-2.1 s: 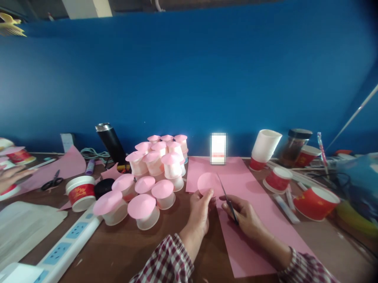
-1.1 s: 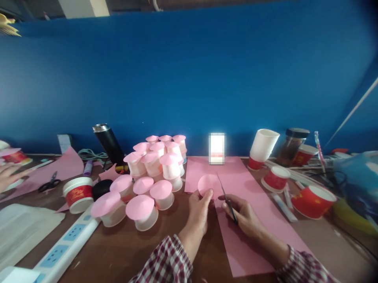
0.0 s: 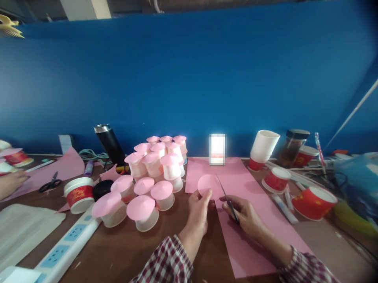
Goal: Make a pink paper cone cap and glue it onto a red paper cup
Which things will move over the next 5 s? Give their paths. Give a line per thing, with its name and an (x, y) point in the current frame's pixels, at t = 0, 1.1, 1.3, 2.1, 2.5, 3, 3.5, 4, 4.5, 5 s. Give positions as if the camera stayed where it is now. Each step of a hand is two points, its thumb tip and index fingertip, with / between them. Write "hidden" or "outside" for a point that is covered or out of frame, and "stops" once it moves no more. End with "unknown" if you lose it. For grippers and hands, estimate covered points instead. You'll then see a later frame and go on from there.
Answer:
black-handled scissors: (227, 199) (226, 200) (226, 201) (227, 200) (226, 200) (225, 201) (226, 202) (226, 202) (236, 194) (244, 192)
right hand: (222, 203)/(220, 200) (220, 206)/(218, 201) (221, 205)/(219, 201) (221, 204)/(219, 201) (220, 206)/(218, 201) (219, 207)/(218, 202) (219, 207)/(218, 203) (220, 206)/(218, 202) (227, 198)/(228, 189) (238, 188)/(241, 182)

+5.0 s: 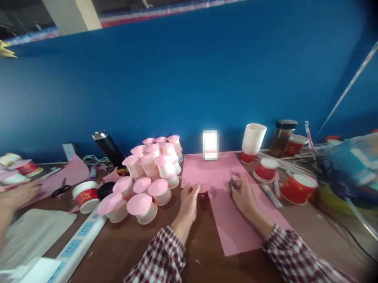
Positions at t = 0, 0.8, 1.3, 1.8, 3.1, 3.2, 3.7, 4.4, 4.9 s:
pink paper circle: (198, 182) (195, 173) (194, 173) (199, 175) (194, 172) (193, 172) (189, 173) (197, 175) (219, 189)
black-handled scissors: (232, 184) (219, 192) (215, 196) (215, 198) (218, 201) (223, 197) (239, 189) (233, 188) (235, 188)
left hand: (202, 184)/(200, 186) (197, 176)/(194, 178) (197, 176)/(194, 178) (200, 179)/(197, 182) (196, 177)/(192, 180) (193, 176)/(189, 179) (188, 176)/(186, 180) (197, 181)/(194, 183) (214, 199)/(219, 190)
right hand: (226, 181)/(230, 175) (217, 194)/(216, 193) (211, 201)/(210, 201) (210, 203)/(208, 201) (213, 206)/(214, 199) (218, 200)/(223, 196) (242, 192)/(245, 192) (229, 193)/(229, 188) (222, 194)/(223, 195)

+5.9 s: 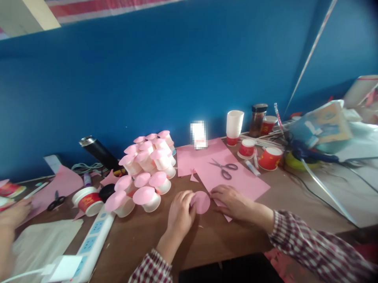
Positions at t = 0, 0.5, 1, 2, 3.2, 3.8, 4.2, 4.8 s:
white glue stick: (252, 168) (251, 167) (250, 166) hidden (212, 202) (200, 204) stops
left hand: (193, 204)/(197, 194) (195, 203)/(197, 195) (187, 203)/(193, 197) (206, 238)/(202, 236) (192, 188)/(194, 188) stops
right hand: (217, 206)/(209, 198) (246, 174)/(242, 170) (254, 171)/(250, 161) unknown

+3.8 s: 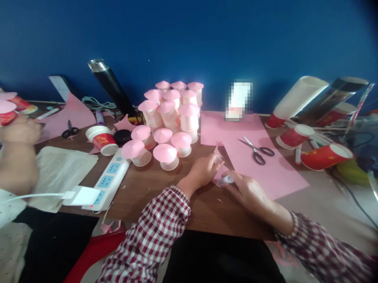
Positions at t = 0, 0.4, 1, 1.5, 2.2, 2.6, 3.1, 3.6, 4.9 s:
white glue stick: (227, 180) (225, 178) (227, 179) (254, 186) (233, 180) (227, 179) (237, 174) (232, 178) (311, 176)
right hand: (225, 183)/(224, 181) (221, 182)/(222, 180) (224, 183)/(226, 182) (257, 179)/(250, 184) (229, 182)/(228, 181) (222, 183)/(219, 178) (229, 177)/(230, 177) (227, 181)/(228, 180) (303, 177)/(302, 170)

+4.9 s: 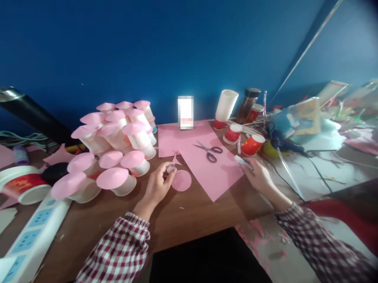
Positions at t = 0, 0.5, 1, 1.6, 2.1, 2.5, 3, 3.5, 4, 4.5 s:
pink paper circle: (181, 181) (181, 181) (180, 182) (182, 168) (190, 156) stops
white glue stick: (243, 163) (248, 163) (253, 163) stops
small glue stick cap: (170, 168) (157, 180) hidden hidden hidden hidden hidden hidden hidden hidden
left hand: (175, 170)/(174, 165) (166, 177)/(163, 173) (163, 179)/(165, 169) (166, 179)/(167, 166) (176, 157)/(177, 155) (186, 159)/(182, 160) (187, 160)/(184, 160) (190, 160)/(185, 160) stops
right hand: (241, 165)/(240, 160) (230, 168)/(228, 159) (188, 177)/(187, 174) (189, 170)/(190, 162) (198, 159)/(195, 154) (196, 159)/(196, 161) (195, 160)/(196, 161) (194, 158)/(198, 161) stops

